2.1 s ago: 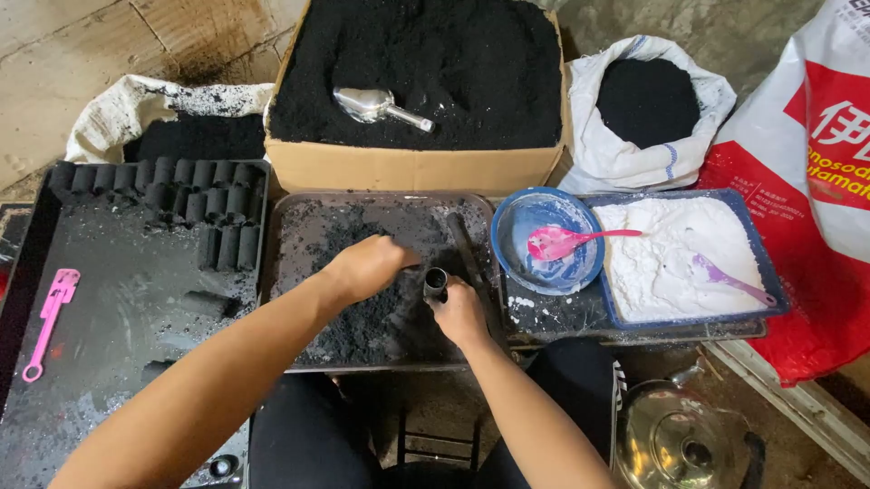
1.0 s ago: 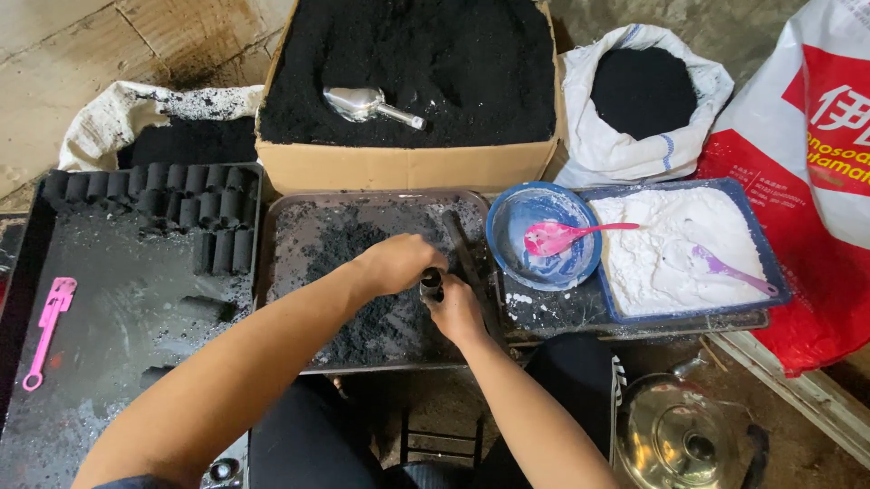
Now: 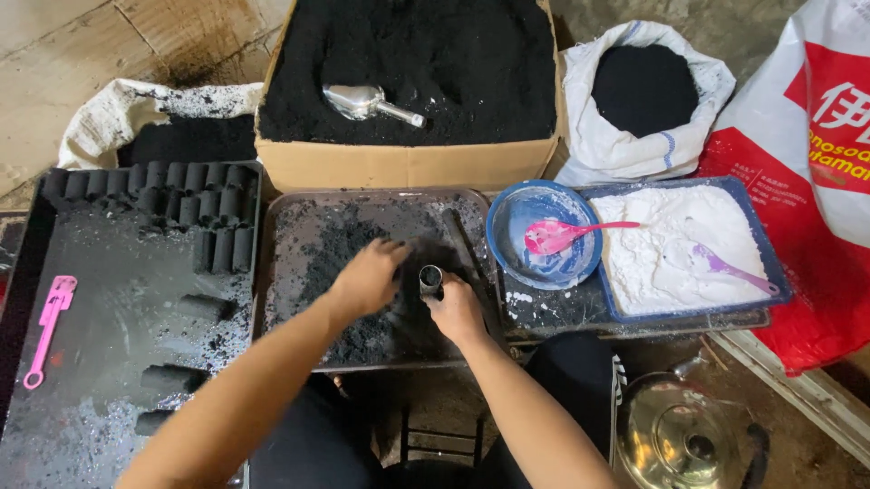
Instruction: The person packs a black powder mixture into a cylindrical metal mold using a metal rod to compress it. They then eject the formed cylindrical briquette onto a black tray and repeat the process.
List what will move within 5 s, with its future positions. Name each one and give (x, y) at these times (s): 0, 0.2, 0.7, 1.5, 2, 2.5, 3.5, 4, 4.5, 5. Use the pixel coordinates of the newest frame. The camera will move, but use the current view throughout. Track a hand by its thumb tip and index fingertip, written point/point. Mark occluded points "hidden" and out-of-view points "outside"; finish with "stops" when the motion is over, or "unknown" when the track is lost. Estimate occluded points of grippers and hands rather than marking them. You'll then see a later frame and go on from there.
left hand: (397, 285)/(411, 256) (422, 321)/(415, 273) (390, 334)/(408, 309) (368, 338)/(382, 326) (370, 349)/(327, 306) (341, 356)/(361, 325) (404, 264)/(429, 252) (418, 271)/(438, 267) stops

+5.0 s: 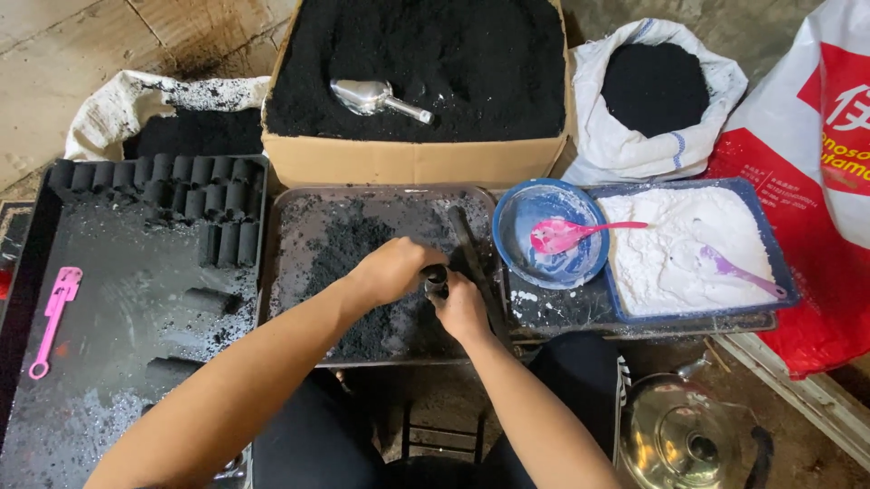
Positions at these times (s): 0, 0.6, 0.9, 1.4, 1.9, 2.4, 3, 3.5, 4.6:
left hand: (424, 265)/(448, 261) (420, 268)/(451, 255) (424, 266)/(455, 254) (423, 269)/(451, 251) (429, 299)/(434, 262) (426, 297)/(431, 262) stops
right hand: (434, 295)/(440, 271) (433, 296)/(442, 271) (432, 296)/(441, 271) (433, 295)/(440, 273) (436, 296)/(441, 279) (449, 283)/(444, 264) (418, 281)/(442, 257) (431, 286)/(444, 269) (437, 280)/(447, 263)

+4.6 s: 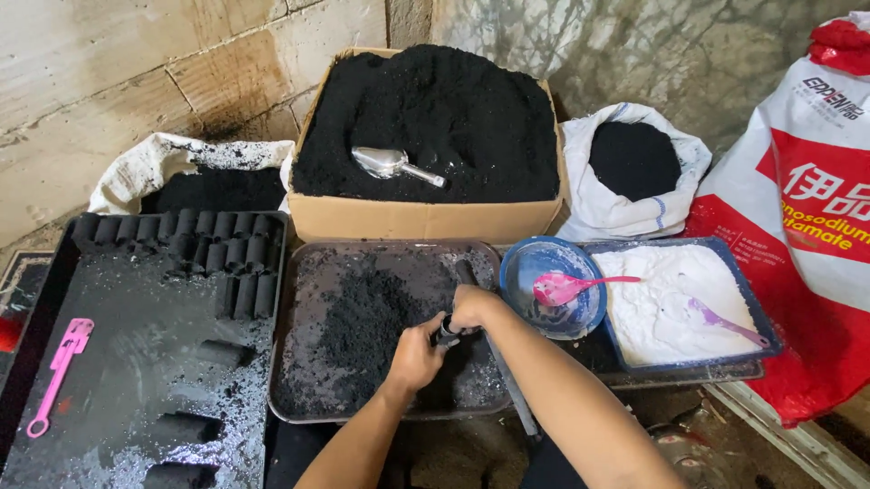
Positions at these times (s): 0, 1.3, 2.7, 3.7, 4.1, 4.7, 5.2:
long gray metal rod: (495, 348) (495, 348) (509, 337) (514, 295) (502, 290) (492, 274) (491, 263)
right hand: (453, 330)/(460, 313) (494, 366)/(503, 340) (488, 338)/(487, 333) (535, 255)/(511, 294) (504, 256)/(491, 284) (490, 232)/(476, 268) (480, 229)/(479, 268)

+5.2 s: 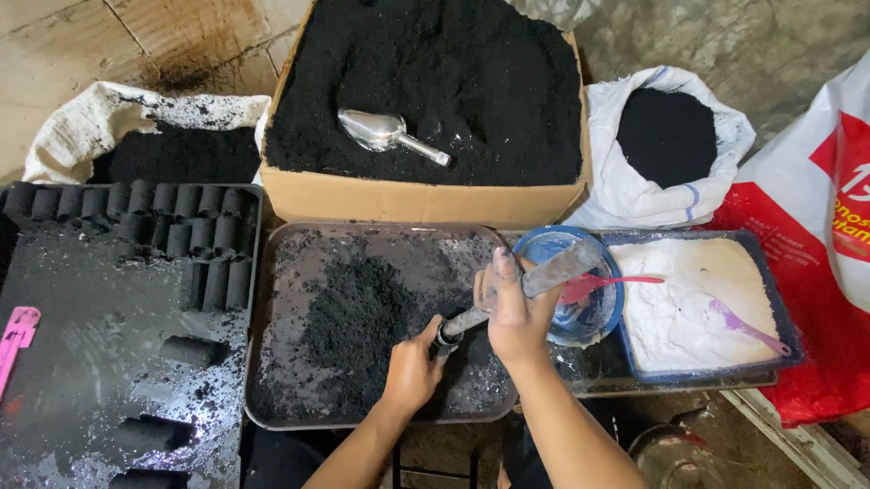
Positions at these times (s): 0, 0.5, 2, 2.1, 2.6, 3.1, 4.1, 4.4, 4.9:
long gray metal rod: (508, 295) (501, 305) (512, 316) (505, 315) (491, 307) (485, 305) (493, 287) (492, 303) (501, 334)
right hand: (499, 255)/(493, 301) (481, 278)/(479, 315) (500, 266)/(499, 324) (489, 264)/(491, 323) (467, 270)/(470, 325) (458, 270)/(462, 322) (466, 265)/(470, 301) (461, 276)/(461, 314) (475, 292)/(479, 351)

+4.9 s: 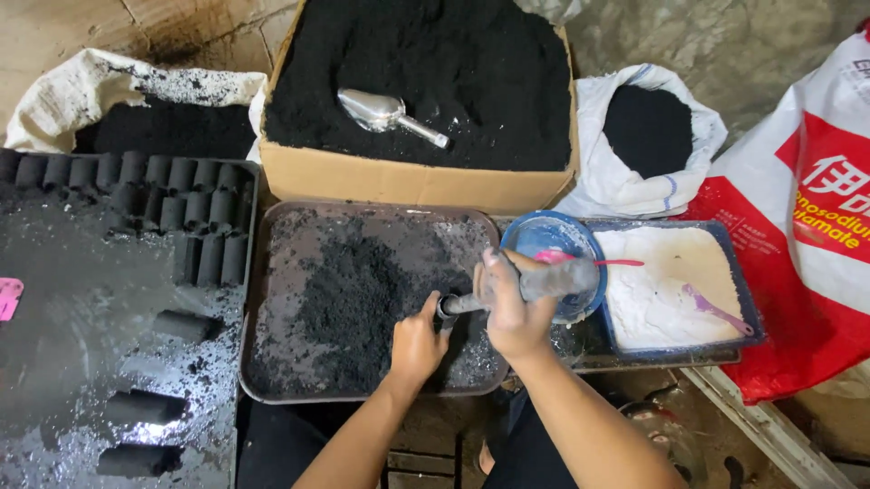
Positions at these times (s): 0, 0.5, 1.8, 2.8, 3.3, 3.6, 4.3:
long gray metal rod: (508, 291) (491, 305) (483, 267) (476, 283) (487, 269) (491, 267) (499, 258)
right hand: (486, 251)/(487, 307) (462, 277)/(464, 311) (458, 241)/(466, 263) (442, 257)/(461, 309) (457, 242)/(473, 289) (457, 240)/(475, 288) (467, 238)/(482, 279)

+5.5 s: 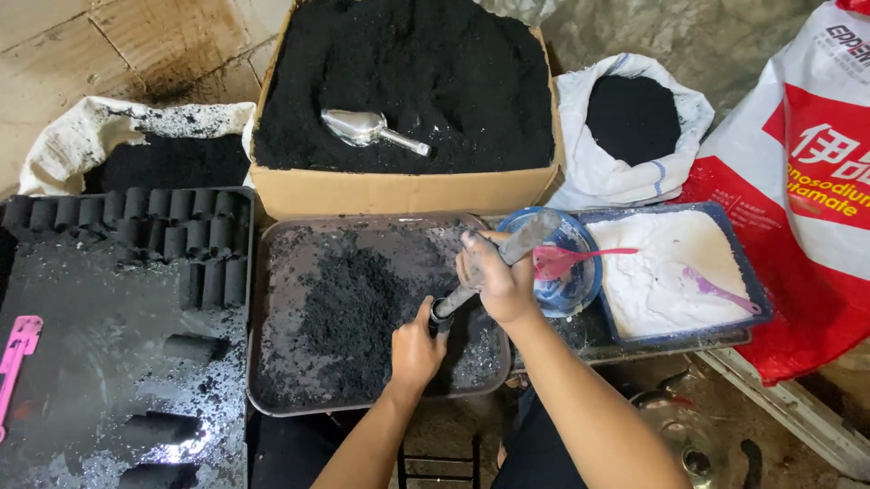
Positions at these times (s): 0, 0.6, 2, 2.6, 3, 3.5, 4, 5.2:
long gray metal rod: (491, 266) (484, 254) (480, 261) (471, 272) (486, 268) (464, 261) (451, 271) (473, 264)
right hand: (463, 235)/(477, 281) (456, 229)/(469, 267) (451, 245)/(459, 280) (444, 249)/(450, 277) (458, 235)/(469, 280) (433, 237)/(450, 276) (418, 258)/(425, 262) (445, 238)/(457, 284)

